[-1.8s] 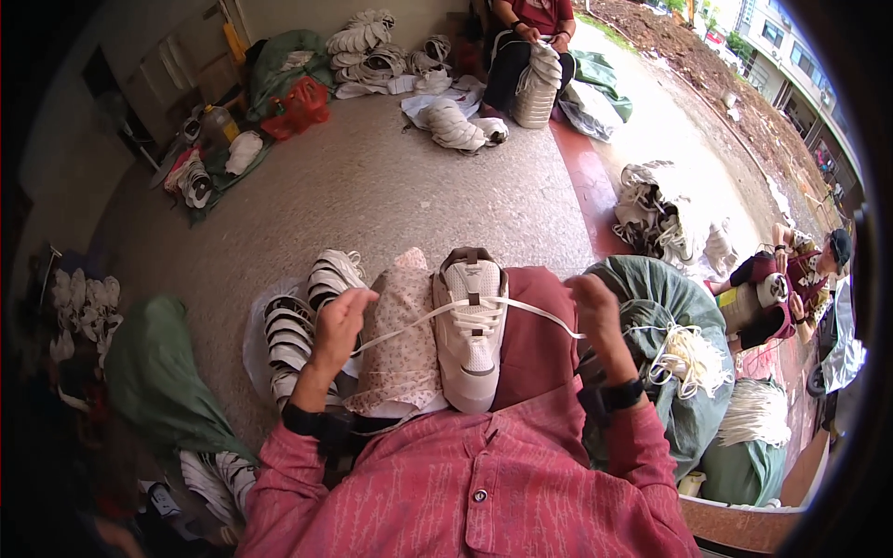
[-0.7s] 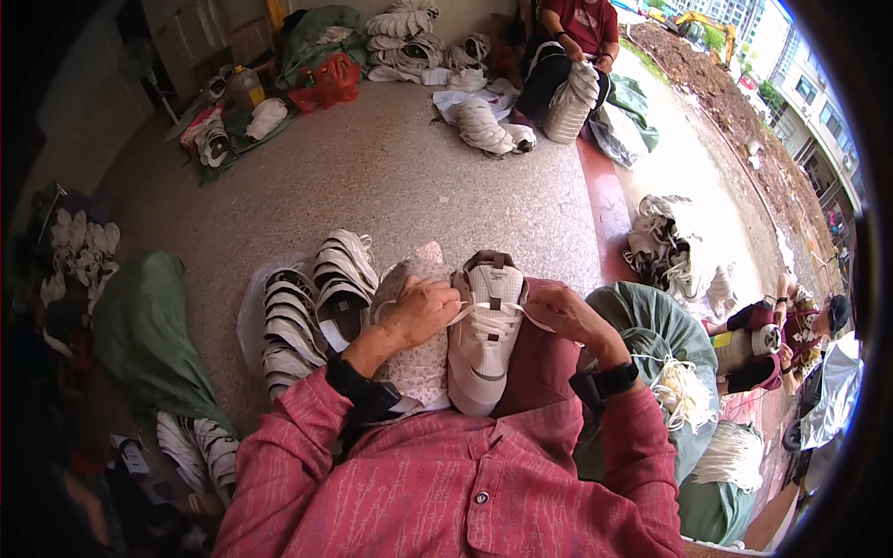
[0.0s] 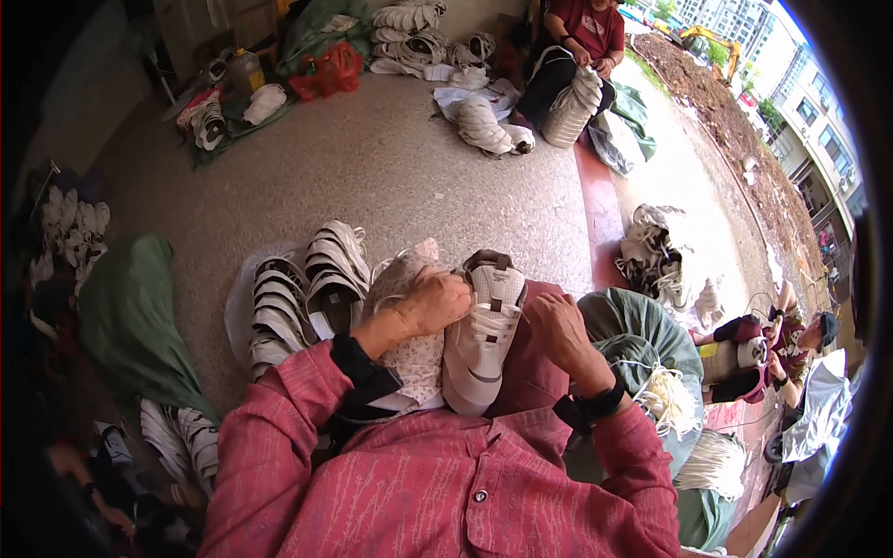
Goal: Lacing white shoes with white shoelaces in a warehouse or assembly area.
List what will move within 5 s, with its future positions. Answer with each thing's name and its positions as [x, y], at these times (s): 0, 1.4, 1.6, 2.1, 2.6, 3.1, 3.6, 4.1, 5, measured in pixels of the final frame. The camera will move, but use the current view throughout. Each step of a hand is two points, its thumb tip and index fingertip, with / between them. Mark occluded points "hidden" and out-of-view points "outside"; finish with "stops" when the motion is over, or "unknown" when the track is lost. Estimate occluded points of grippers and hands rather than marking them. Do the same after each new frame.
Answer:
left hand: [467, 309]/[456, 307] [476, 319]/[464, 303] [470, 320]/[461, 306] [470, 299]/[462, 295] [506, 305]/[507, 301] [449, 243]/[446, 240] [425, 256]/[425, 244] [483, 288]/[477, 277] [443, 261]/[433, 256]
right hand: [529, 316]/[531, 316] [536, 254]/[521, 259] [555, 239]/[546, 238] [559, 278]/[556, 258] [516, 315]/[515, 296] [517, 305]/[506, 298] [558, 314]/[553, 301] [533, 319]/[531, 329] [538, 329]/[531, 323]

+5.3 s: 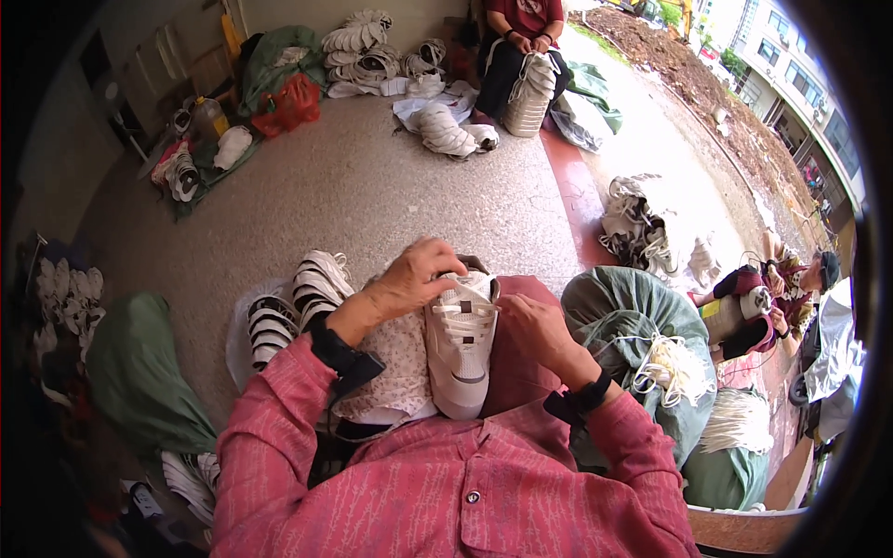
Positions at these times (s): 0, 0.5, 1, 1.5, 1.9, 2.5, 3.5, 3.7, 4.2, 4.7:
left hand: [456, 284]/[462, 271] [484, 302]/[487, 296] [479, 290]/[474, 287] [467, 284]/[446, 294] [459, 282]/[445, 294] [368, 277]/[367, 289] [341, 256]/[350, 254] [342, 259]/[350, 257] [393, 269]/[401, 273] [418, 295]/[419, 302]
right hand: [507, 316]/[503, 302] [499, 315]/[504, 309] [496, 312]/[506, 306] [504, 317]/[518, 315] [494, 281]/[481, 271] [546, 285]/[549, 288] [528, 280]/[523, 282] [533, 279]/[529, 280] [585, 262]/[578, 258] [582, 268]/[575, 270]

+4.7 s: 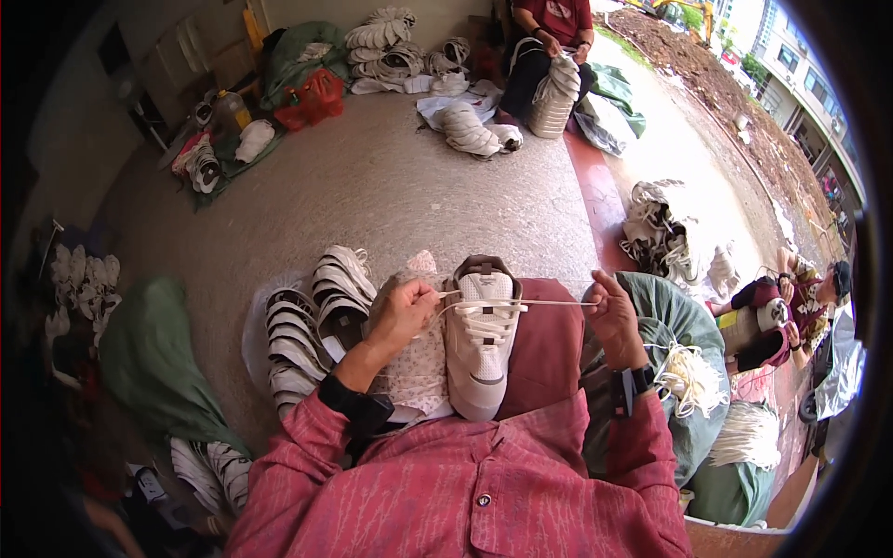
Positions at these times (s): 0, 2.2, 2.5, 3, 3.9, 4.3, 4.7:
left hand: [438, 295]/[438, 302] [442, 295]/[438, 280] [442, 297]/[439, 296] [439, 339]/[434, 318] [429, 346]/[419, 326] [447, 308]/[435, 299] [479, 288]/[472, 282]
right hand: [602, 273]/[595, 275] [480, 287]/[477, 285] [461, 303]/[456, 295] [460, 294]/[459, 291] [496, 289]/[497, 287] [541, 268]/[537, 269] [523, 290]/[521, 286]

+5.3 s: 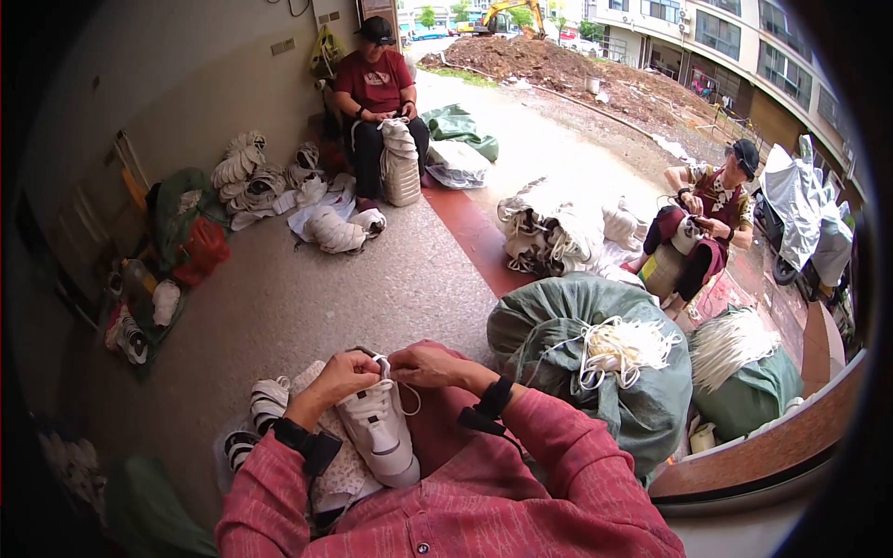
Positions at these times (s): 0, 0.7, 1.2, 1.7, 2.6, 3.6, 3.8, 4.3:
left hand: [377, 378]/[378, 372] [351, 367]/[348, 364] [316, 361]/[312, 359] [351, 362]/[353, 350] [381, 374]/[377, 369] [342, 350]/[338, 352] [334, 391]/[329, 381] [341, 411]/[336, 406]
right hand: [394, 374]/[396, 372] [394, 377]/[400, 387] [399, 368]/[391, 381] [395, 375]/[386, 352] [393, 377]/[384, 361] [398, 375]/[404, 373] [396, 377]/[397, 378] [389, 391]/[388, 390]

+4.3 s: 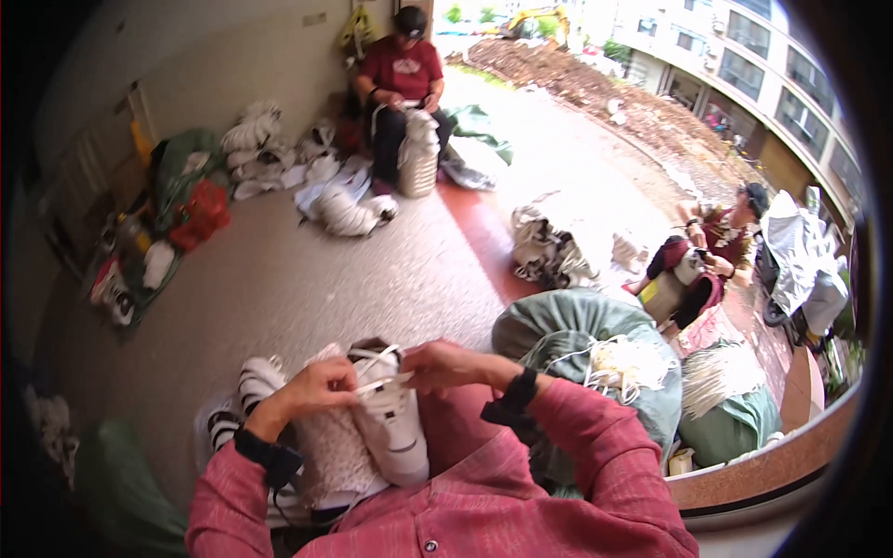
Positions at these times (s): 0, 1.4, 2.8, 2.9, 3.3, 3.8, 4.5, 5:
white sneaker upper: [389, 413] [389, 413] [389, 413] [389, 413] [389, 413] [385, 410] [298, 408] [283, 416]
white sneaker upper: hidden hidden hidden hidden hidden hidden [386, 416] [484, 398]
left hand: [356, 401]/[350, 394] [360, 416]/[355, 407] [345, 432]/[349, 411] [342, 434]/[345, 414] [340, 381]/[340, 366] [364, 343]/[366, 339] [295, 349]/[308, 344] [270, 367]/[280, 362]
right hand: [409, 384]/[406, 382] [411, 384]/[412, 377] [414, 413]/[423, 399] [415, 419]/[421, 405] [412, 356]/[409, 345] [389, 345]/[384, 340] [390, 346]/[389, 352] [486, 349]/[472, 332]

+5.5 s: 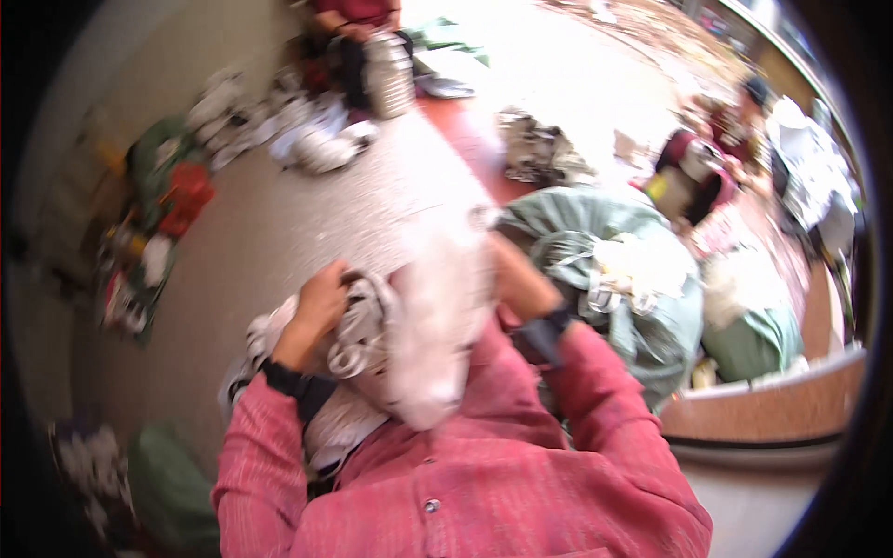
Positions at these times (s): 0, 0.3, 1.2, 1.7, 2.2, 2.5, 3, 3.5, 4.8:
white sneaker upper: [441, 318] [390, 326] [390, 347] stops
left hand: [346, 284]/[348, 271] [352, 278]/[366, 275] [337, 280]/[344, 270] [354, 297]/[353, 293] [356, 301]/[354, 305] [376, 299]/[360, 294] [384, 324]/[370, 284] [370, 312]/[348, 267] [366, 364]/[337, 292]
right hand: [456, 237]/[437, 238] [372, 264]/[360, 244] [352, 270]/[352, 270] [372, 284]/[369, 273] [458, 379]/[467, 308] [482, 414]/[466, 384] [477, 413]/[471, 402] [513, 335]/[508, 342] [519, 308]/[477, 291]

